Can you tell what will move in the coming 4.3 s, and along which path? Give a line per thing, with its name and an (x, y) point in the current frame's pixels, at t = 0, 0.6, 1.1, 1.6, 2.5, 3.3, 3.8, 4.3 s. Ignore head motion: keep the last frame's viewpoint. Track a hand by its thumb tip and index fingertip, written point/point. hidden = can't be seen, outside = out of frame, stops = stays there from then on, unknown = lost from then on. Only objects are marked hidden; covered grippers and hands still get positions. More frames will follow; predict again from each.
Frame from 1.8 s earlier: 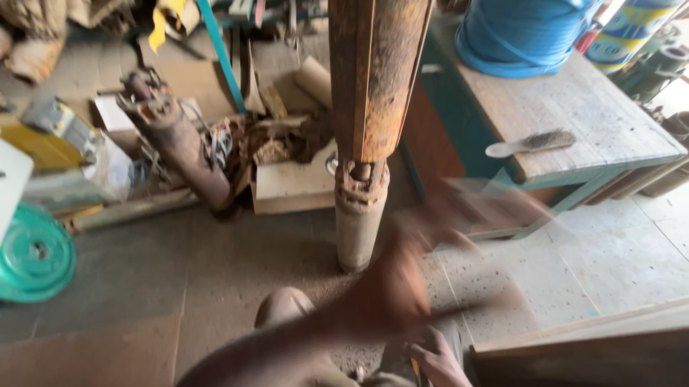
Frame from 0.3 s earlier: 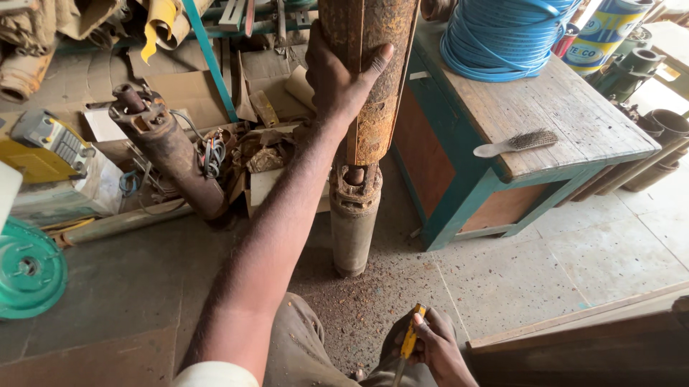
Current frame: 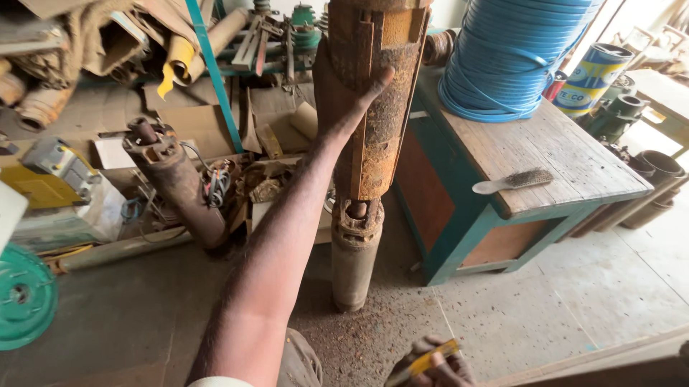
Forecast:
yellow metal chisel: (422, 363) (440, 237) (386, 178) (395, 180) (397, 178) (405, 180) (403, 172) (401, 160)
right hand: (441, 353)/(433, 343) (442, 252)/(451, 242) (383, 184)/(397, 190) (385, 172)/(397, 172) (387, 173)/(395, 167) (389, 170)/(399, 165) (389, 165)/(400, 163) (386, 157)/(397, 152)

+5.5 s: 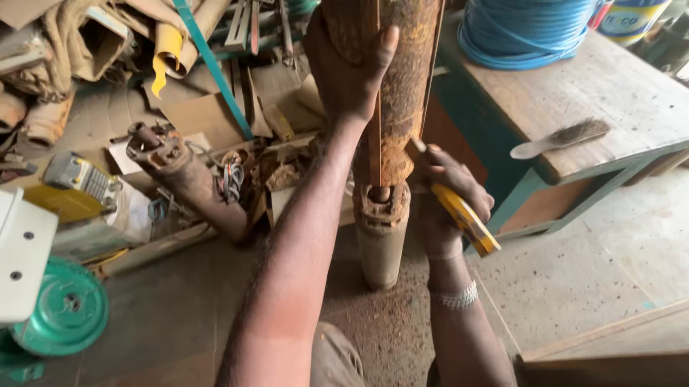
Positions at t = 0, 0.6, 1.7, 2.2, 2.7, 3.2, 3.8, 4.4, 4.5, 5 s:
yellow metal chisel: (453, 201) (434, 165) (490, 115) (489, 115) (484, 113) (482, 114) (497, 123) (506, 159) (469, 133) (467, 142)
right hand: (417, 143)/(424, 137) (410, 145)/(421, 135) (499, 118)/(505, 110) (492, 113)/(497, 107) (494, 111)/(497, 108) (490, 115)/(493, 113) (489, 113)/(493, 122) (482, 126)/(481, 128) (475, 125)/(475, 128) (464, 133)/(469, 131)

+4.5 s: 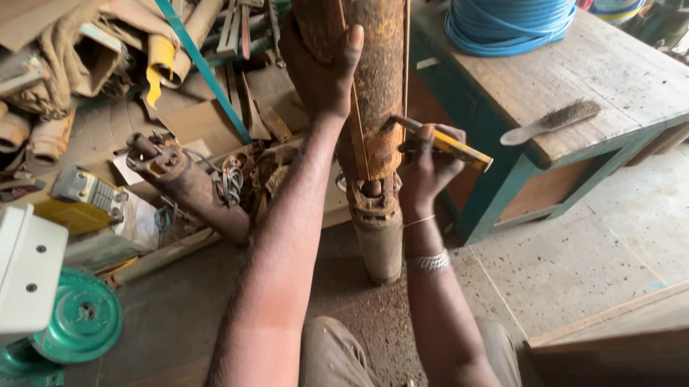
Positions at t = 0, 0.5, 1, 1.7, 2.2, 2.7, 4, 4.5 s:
yellow metal chisel: (441, 141) (439, 150) (447, 176) (473, 167) (422, 183) (413, 172) (399, 172) (412, 190)
left hand: (355, 47)/(302, 12) (358, 47)/(298, 7) (359, 48)/(315, 15) (359, 47)/(322, 14) (355, 52)/(301, 13) (360, 51)/(315, 14) (360, 55)/(324, 34) (361, 49)/(305, 16)
right hand: (445, 133)/(447, 136) (435, 142)/(441, 139) (420, 147)/(426, 144) (433, 131)/(433, 135) (405, 181)/(409, 173) (390, 167)/(411, 159) (376, 168)/(389, 163) (393, 186)/(398, 183)

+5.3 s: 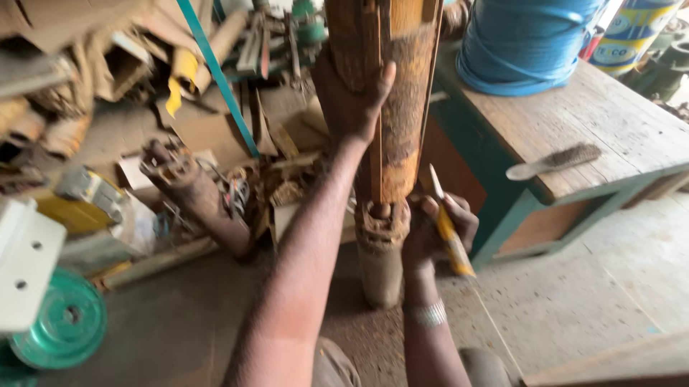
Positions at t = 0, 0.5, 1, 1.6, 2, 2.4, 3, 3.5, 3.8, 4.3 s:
yellow metal chisel: (449, 226) (442, 228) (439, 231) (433, 221) (419, 204) (425, 280) (509, 210) (487, 199) (472, 203) (475, 209)
left hand: (392, 66)/(347, 29) (394, 62)/(357, 33) (397, 61)/(348, 25) (394, 67)/(345, 35) (395, 67)/(348, 36) (393, 63)/(345, 28) (385, 68)/(331, 31) (387, 63)/(339, 27) (388, 64)/(333, 28) (390, 65)/(353, 35)
right hand: (421, 185)/(433, 189) (407, 173)/(421, 180) (399, 176)/(411, 179) (403, 175)/(414, 178) (386, 187)/(396, 188) (397, 266)/(405, 266) (481, 181)/(490, 179) (459, 170)/(464, 168) (443, 173)/(449, 167) (440, 174)/(448, 171)

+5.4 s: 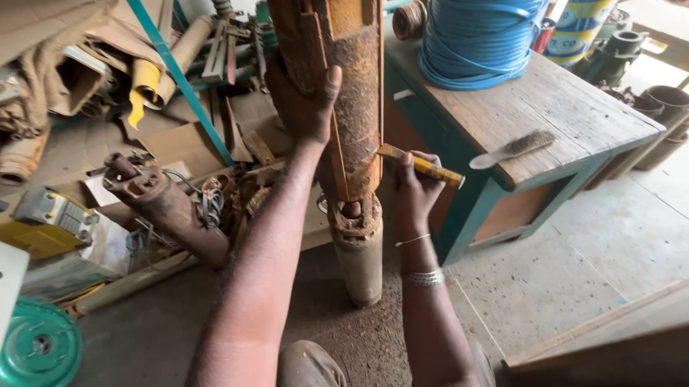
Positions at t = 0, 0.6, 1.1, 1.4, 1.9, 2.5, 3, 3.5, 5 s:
yellow metal chisel: (421, 166) (433, 167) (422, 163) (430, 168) (425, 161) (435, 181) (404, 226) (440, 201) (417, 166)
right hand: (419, 161)/(419, 161) (416, 161)/(424, 155) (400, 163)/(412, 159) (406, 160)/(420, 161) (399, 156)/(415, 156) (400, 157)/(418, 152) (386, 236)/(388, 238) (432, 205)/(490, 184) (425, 170)/(470, 179)

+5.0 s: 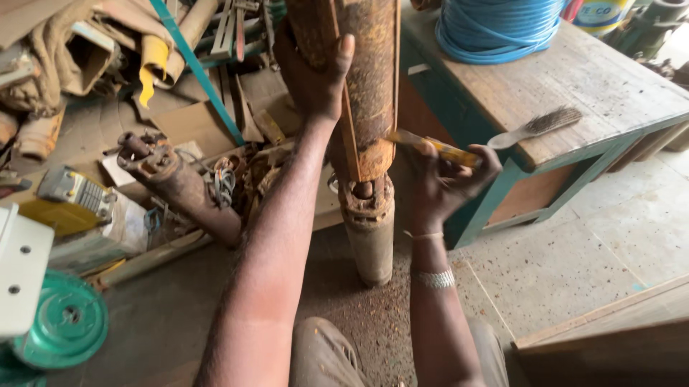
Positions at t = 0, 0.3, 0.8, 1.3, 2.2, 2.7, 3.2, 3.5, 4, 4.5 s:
yellow metal chisel: (434, 148) (447, 146) (437, 154) (428, 248) (433, 355) (476, 330) (434, 247) (403, 204) (395, 198) (400, 194)
left hand: (346, 56)/(295, 24) (344, 53)/(288, 20) (346, 56)/(287, 21) (338, 57)/(279, 21) (378, 339)/(359, 303) (375, 330)/(359, 288) (374, 178)/(314, 149) (373, 177)/(336, 163) (372, 180)/(336, 165) (372, 181)/(339, 168)
right hand: (442, 153)/(491, 162) (454, 150)/(492, 157) (445, 148)/(477, 154) (432, 241)/(433, 246) (446, 347)/(442, 352) (483, 337)/(484, 323) (433, 252)/(431, 235) (414, 209)/(411, 193) (371, 182)/(375, 175) (392, 174)/(387, 168)

